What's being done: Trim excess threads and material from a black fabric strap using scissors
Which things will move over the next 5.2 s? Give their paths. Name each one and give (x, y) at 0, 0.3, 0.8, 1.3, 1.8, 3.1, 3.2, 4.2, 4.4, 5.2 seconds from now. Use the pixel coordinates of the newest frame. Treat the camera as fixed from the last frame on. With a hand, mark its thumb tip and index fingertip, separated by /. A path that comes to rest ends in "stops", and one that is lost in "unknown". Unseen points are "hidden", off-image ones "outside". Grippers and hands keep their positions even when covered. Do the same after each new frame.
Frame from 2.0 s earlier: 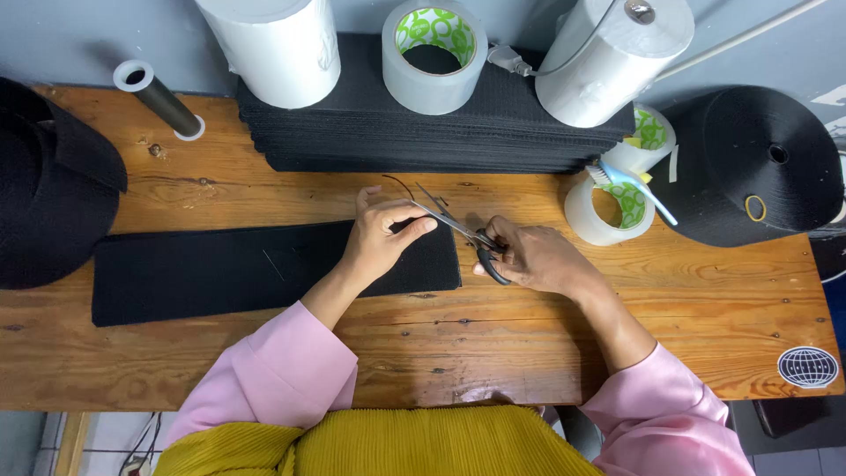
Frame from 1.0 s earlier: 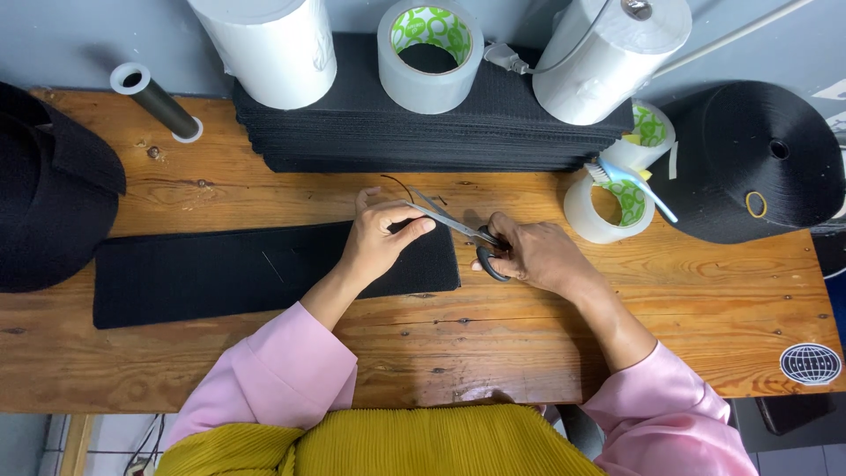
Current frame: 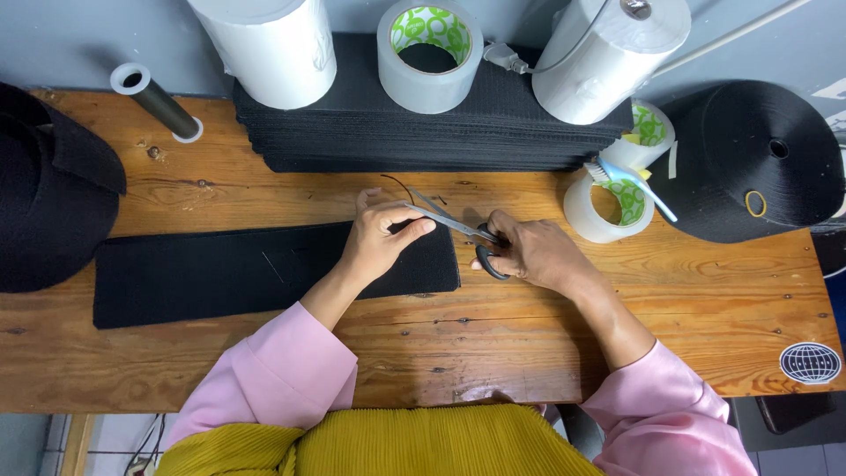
black-handled scissors: (473, 233) (472, 234) (477, 216) (477, 232) (476, 235) (476, 230) (478, 215) (462, 221) (458, 228) (457, 235)
right hand: (486, 260)/(495, 241) (479, 264)/(491, 242) (483, 248)/(495, 238) (481, 266)/(494, 243) (489, 268)/(494, 245) (495, 254)/(503, 240) (492, 244)/(499, 233) (462, 252)/(470, 247) (461, 263)/(476, 250) (462, 269)/(475, 255)

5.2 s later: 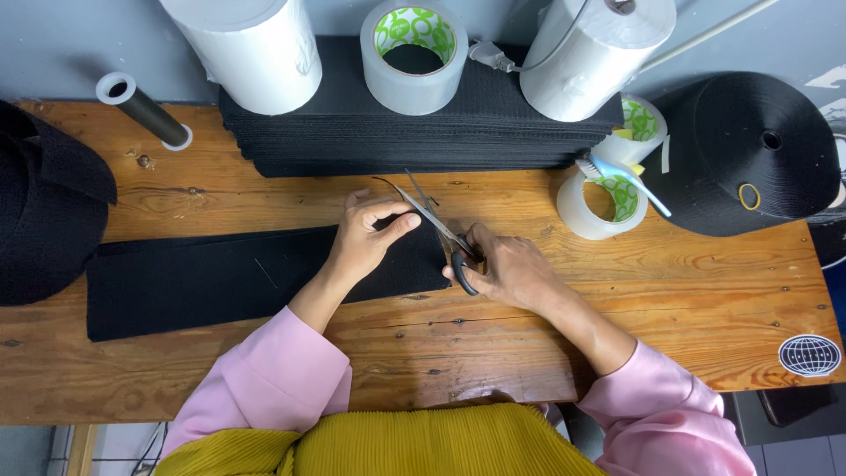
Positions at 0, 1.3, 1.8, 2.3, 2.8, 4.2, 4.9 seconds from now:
black-handled scissors: (449, 235) (458, 219) (466, 202) (489, 191) (479, 191) (476, 199) (470, 203)
right hand: (455, 269)/(469, 255) (460, 252)/(465, 256) (460, 237)/(464, 233) (454, 231)/(461, 211) (447, 234)/(453, 213) (442, 242)/(456, 216) (443, 243)/(454, 218)

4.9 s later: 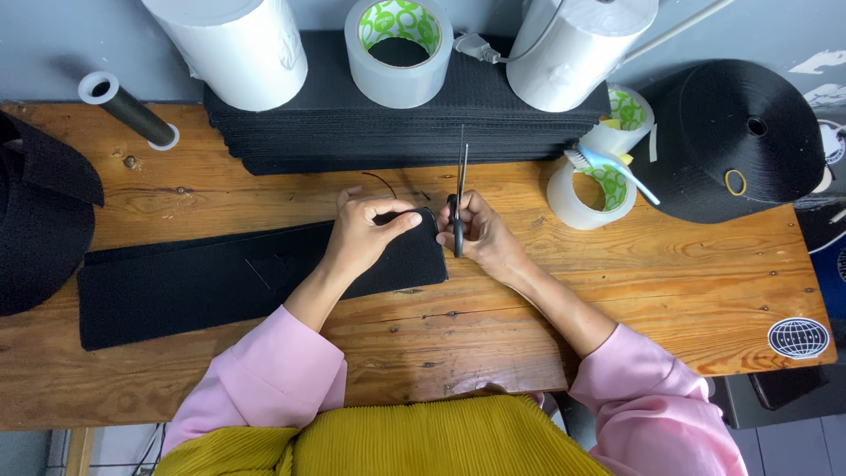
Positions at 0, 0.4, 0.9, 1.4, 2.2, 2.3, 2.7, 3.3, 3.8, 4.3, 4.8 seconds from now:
black-handled scissors: (460, 196) (460, 196) (452, 200) (446, 207) (444, 207) (444, 209) (456, 220) (459, 203) (456, 207) stops
right hand: (434, 237)/(444, 212) (434, 235)/(446, 211) (435, 243)/(446, 216) (432, 244)/(444, 218) (432, 244)/(444, 220) (435, 246)/(446, 221) (454, 256)/(475, 236) (451, 251)/(459, 227) (440, 252)/(448, 224) stops

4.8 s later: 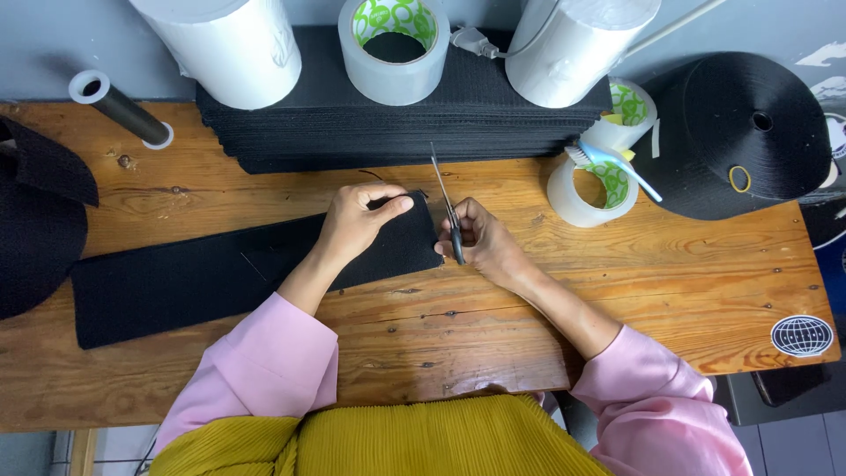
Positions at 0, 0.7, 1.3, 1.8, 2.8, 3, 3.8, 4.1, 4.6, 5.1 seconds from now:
black fabric strap: (258, 268) (258, 268) (257, 280) stops

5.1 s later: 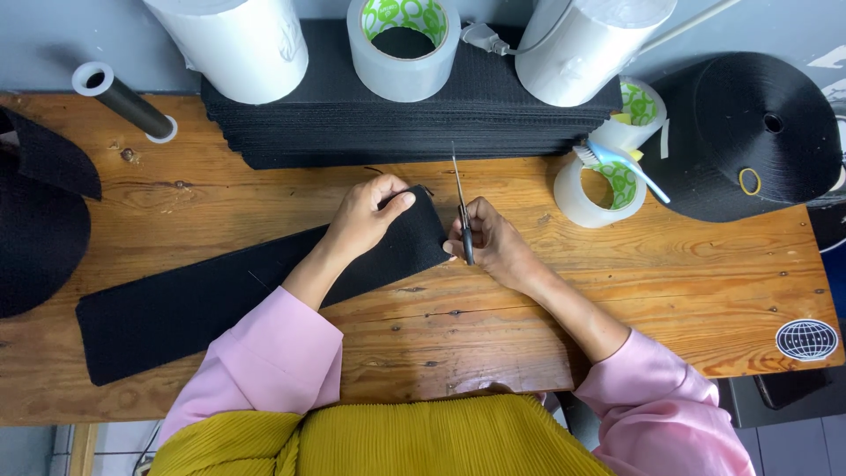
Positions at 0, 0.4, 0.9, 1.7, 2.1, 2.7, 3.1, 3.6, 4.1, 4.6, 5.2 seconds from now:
black fabric strap: (263, 283) (263, 283) (262, 262) (262, 259) (263, 258) (262, 258) (262, 260) (263, 262) stops
right hand: (446, 247)/(459, 224) (447, 250)/(458, 225) (441, 254)/(454, 229) (446, 252)/(455, 226) (443, 263)/(452, 235) stops

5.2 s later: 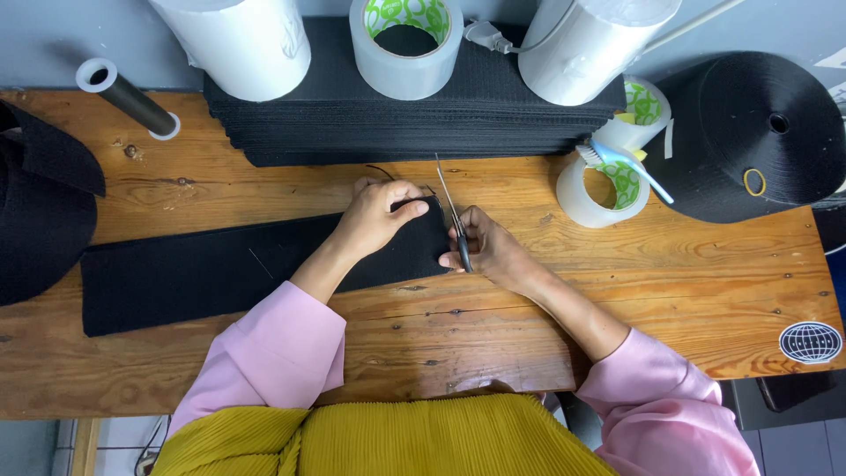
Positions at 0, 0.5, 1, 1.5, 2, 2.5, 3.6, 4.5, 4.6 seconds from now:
right hand: (443, 262)/(454, 234) (446, 265)/(453, 235) (446, 268)/(452, 238) (446, 267)/(454, 238) (445, 265)/(452, 238) (447, 265)/(453, 237) (452, 250)/(466, 243) (469, 251)/(478, 236) (468, 256)/(479, 238)

